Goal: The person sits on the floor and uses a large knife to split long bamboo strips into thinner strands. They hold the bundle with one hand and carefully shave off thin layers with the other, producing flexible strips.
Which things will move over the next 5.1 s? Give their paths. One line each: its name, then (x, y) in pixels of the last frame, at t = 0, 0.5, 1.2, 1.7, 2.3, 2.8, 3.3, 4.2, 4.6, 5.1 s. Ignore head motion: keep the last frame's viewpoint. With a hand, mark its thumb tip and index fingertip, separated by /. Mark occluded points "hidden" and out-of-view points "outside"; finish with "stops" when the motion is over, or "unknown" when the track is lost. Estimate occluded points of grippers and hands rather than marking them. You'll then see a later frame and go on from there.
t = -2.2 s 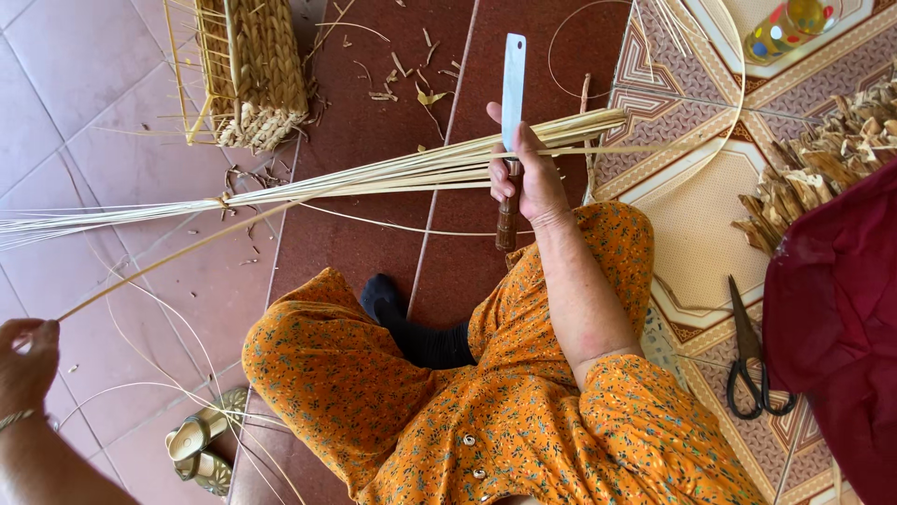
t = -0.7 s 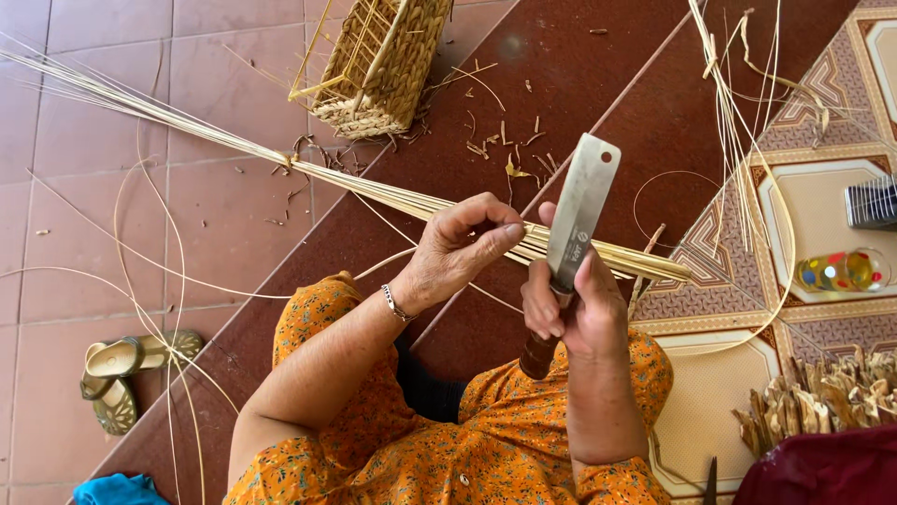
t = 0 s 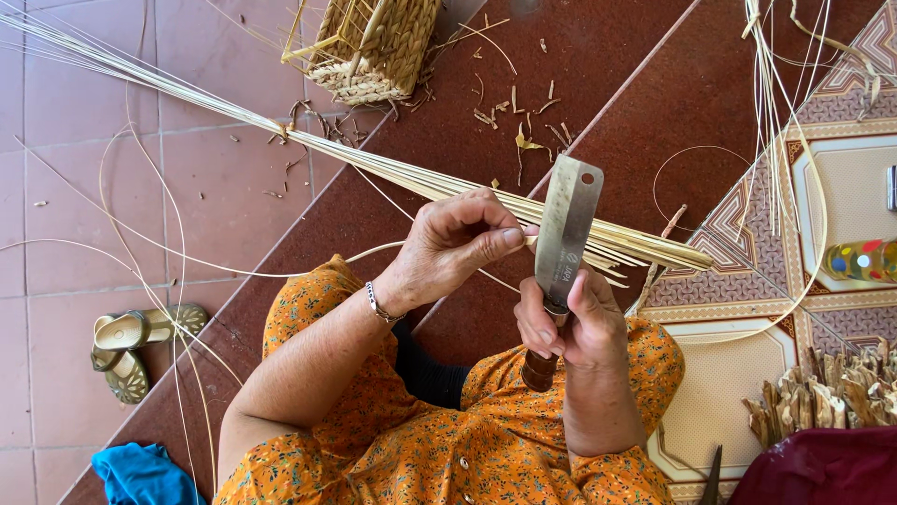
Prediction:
large knife with wooden handle: (559, 269) (556, 274) (547, 276) (543, 273) (551, 274) (542, 271) (556, 274) (557, 263) (528, 268) (575, 259)
long bamboo strip: (392, 245) (392, 249) (390, 238) (390, 235) (391, 233) (389, 253) (393, 234) (400, 259) (408, 239) (478, 251)
left hand: (515, 240)/(516, 239) (515, 246)/(513, 249) (515, 251)/(501, 249) (516, 256)/(500, 251) (514, 245)/(491, 247) (516, 252)/(499, 251) (515, 247)/(494, 246) (524, 249)/(509, 246) (526, 262)/(482, 264) (490, 264)/(485, 270)
right hand: (589, 275)/(533, 235) (584, 280)/(532, 246) (574, 283)/(524, 246) (568, 277)/(522, 244) (582, 266)/(523, 244) (566, 270)/(518, 253) (585, 259)/(528, 245) (587, 260)/(539, 245) (556, 265)/(529, 247) (600, 255)/(567, 241)

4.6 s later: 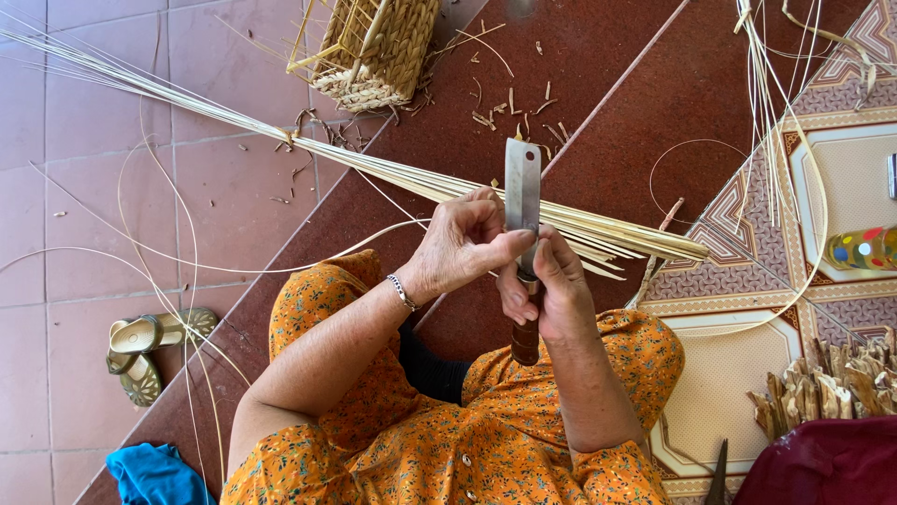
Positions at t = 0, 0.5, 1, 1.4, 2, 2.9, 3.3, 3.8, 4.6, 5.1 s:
large knife with wooden handle: (523, 247) (567, 237) (609, 232) (566, 267) outside (670, 267) (653, 226) (672, 211) (551, 303) (544, 268)
long bamboo strip: (409, 223) (475, 232) (482, 238) (521, 247) (377, 346) (535, 339) (526, 290) (518, 259) (502, 269) (500, 258)
left hand: (521, 242)/(480, 246) (488, 245)/(482, 251) (478, 198)/(495, 221) (510, 248)/(508, 240) (472, 470)/(474, 453) (518, 342)/(509, 329) (509, 294)/(500, 285) (502, 262)/(496, 257) (493, 270)/(493, 262) (490, 265)/(492, 262)
right hand: (549, 243)/(523, 227) (591, 232)/(558, 219) (638, 229)/(586, 210) (592, 278)/(541, 243) (595, 501)/(509, 499) (698, 279)/(634, 245) (691, 225)/(635, 201) (711, 205)/(670, 181) (586, 289)/(522, 267) (573, 246)/(520, 230)

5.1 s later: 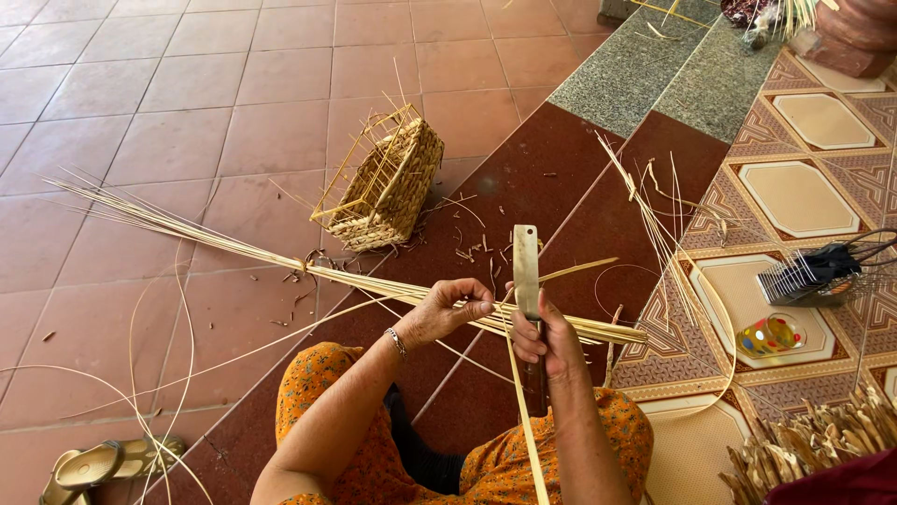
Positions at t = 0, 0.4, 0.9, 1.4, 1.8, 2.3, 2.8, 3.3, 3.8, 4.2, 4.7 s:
large knife with wooden handle: (528, 311) (543, 314) (556, 320) (579, 315) (547, 326) (576, 373) (628, 457) (604, 322) (615, 312) (628, 312) (616, 311)
long bamboo strip: (496, 304) (487, 313) (475, 322) (460, 292) (512, 295) (337, 359) (477, 405) (512, 383) (492, 353) (484, 341) (468, 315)
left hand: (489, 307)/(490, 308) (480, 315)/(482, 317) (477, 319)/(480, 322) (467, 292)/(471, 291) (501, 301)/(493, 297) outside/(445, 501) (459, 380)/(457, 362) (500, 371)/(495, 366) (487, 348)/(478, 345) (476, 339)/(472, 337) (463, 316)/(461, 319)
right hand: (547, 290)/(508, 287) (557, 284)/(526, 285) (566, 285)/(530, 288) (596, 288)/(551, 278) (572, 317)/(529, 309) outside (640, 470)/(588, 500) (633, 321)/(579, 302) (639, 299)/(595, 288) (646, 294)/(612, 286) (634, 275)/(603, 274)

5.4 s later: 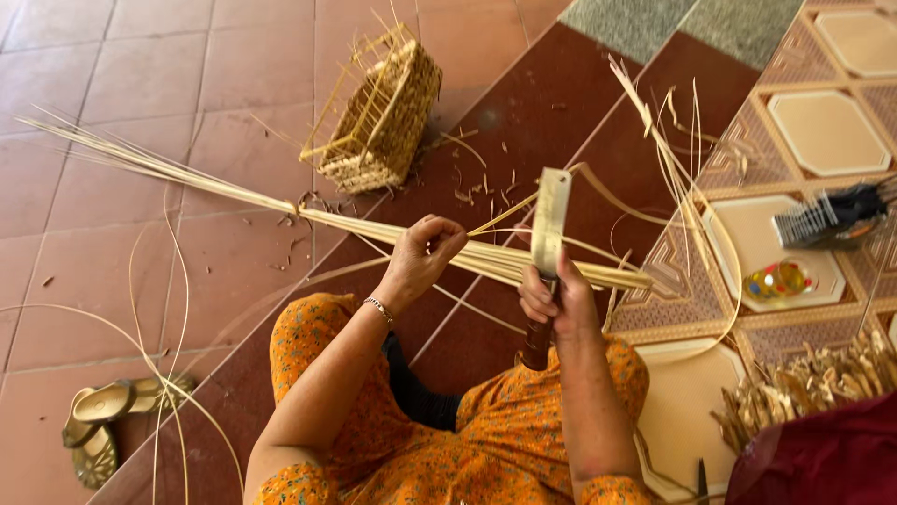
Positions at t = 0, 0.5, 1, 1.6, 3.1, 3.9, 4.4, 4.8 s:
large knife with wooden handle: (547, 264) (493, 314) (526, 294) (564, 271) (597, 255) (464, 286) (487, 285) (487, 285)
long bamboo strip: (469, 234) (470, 321) (350, 304) (477, 316) (450, 275) (438, 263) (450, 267) (438, 278)
left hand: (462, 240)/(458, 238) (456, 316)/(452, 308) (410, 438)/(415, 405) (467, 312)/(459, 309) (441, 277)/(438, 275) (441, 267)/(431, 269) (441, 268)/(443, 271) (439, 281)/(438, 285)
right hand: (570, 252)/(524, 239) (521, 335)/(471, 328) (522, 484)/(453, 483) (588, 272)/(535, 258) (618, 236)/(583, 229) (477, 276)/(448, 272) (505, 260)/(465, 257) (500, 262)/(464, 258)

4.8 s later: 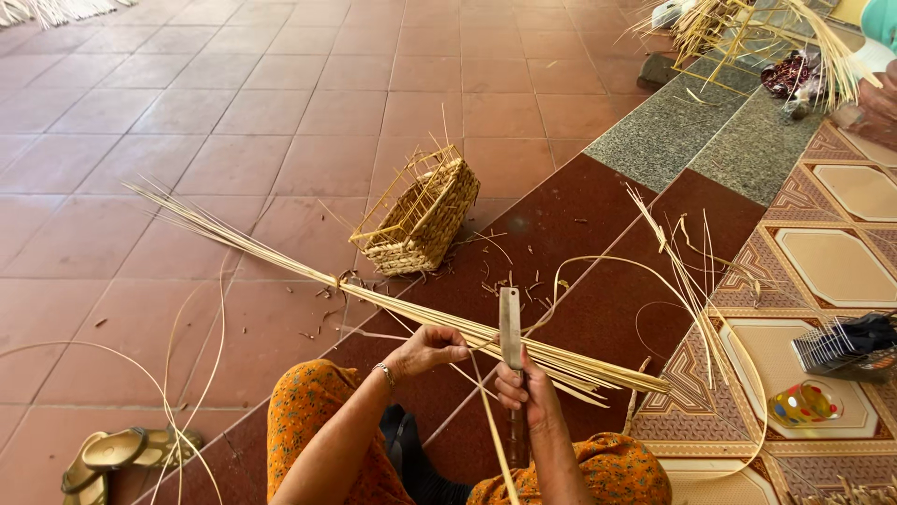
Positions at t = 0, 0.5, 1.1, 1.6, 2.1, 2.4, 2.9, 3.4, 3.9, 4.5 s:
large knife with wooden handle: (513, 362) (533, 363) (544, 366) (537, 367) (507, 368) (480, 406) (515, 397) (550, 389) (573, 363) (570, 350)
long bamboo strip: (469, 349) (453, 353) (438, 351) (445, 317) (485, 355) (458, 417) (348, 374) (453, 415) (454, 370) (460, 366)
left hand: (471, 351)/(470, 355) (459, 349)/(459, 354) (449, 346)/(448, 346) (444, 315)/(442, 316) (480, 357)/(477, 353) (447, 409)/(449, 398) outside/(391, 483) (448, 414)/(446, 403) (453, 371)/(447, 366) (451, 357)/(448, 356)
right hand: (526, 342)/(494, 335) (543, 336)/(512, 333) (556, 334)/(529, 332) (556, 349)/(517, 334) (530, 365)/(489, 349) (514, 429)/(463, 419) outside (571, 414)/(513, 381) (593, 362)/(549, 336) (593, 334)/(557, 319)

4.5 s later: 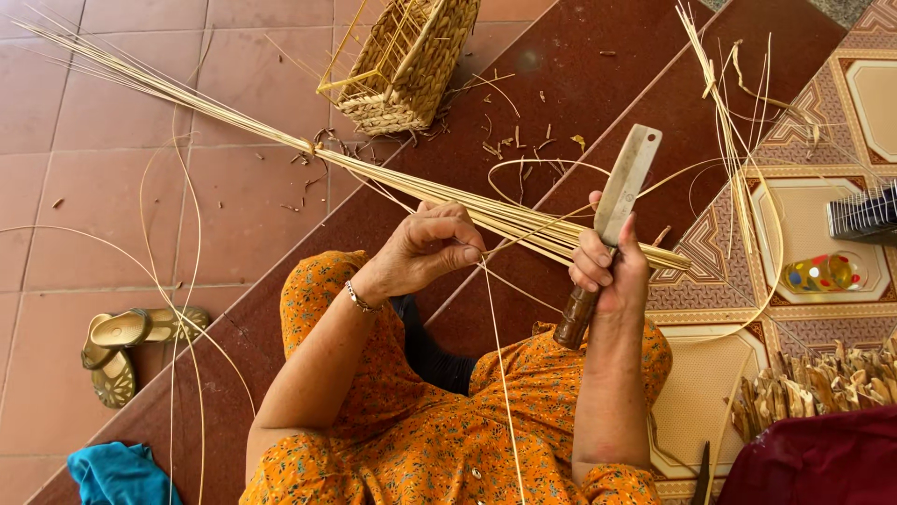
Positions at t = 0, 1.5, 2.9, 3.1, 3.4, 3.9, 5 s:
large knife with wooden handle: (607, 233) (490, 264) (476, 249) (466, 256) (468, 313) (453, 347) (533, 259)
long bamboo strip: (484, 261) (449, 242) (454, 215) (448, 217) (450, 135) (403, 229) (479, 261)
left hand: (479, 261)/(475, 257) (440, 242)/(444, 241) (442, 219)/(451, 210) (427, 219)/(430, 213) (338, 153)/(340, 151) unknown
right hand: (638, 215)/(595, 197) (514, 248)/(461, 241) (492, 236)/(464, 238) (486, 250)/(454, 236) (480, 301)/(449, 262) (466, 341)/(441, 301) (543, 243)/(520, 239)

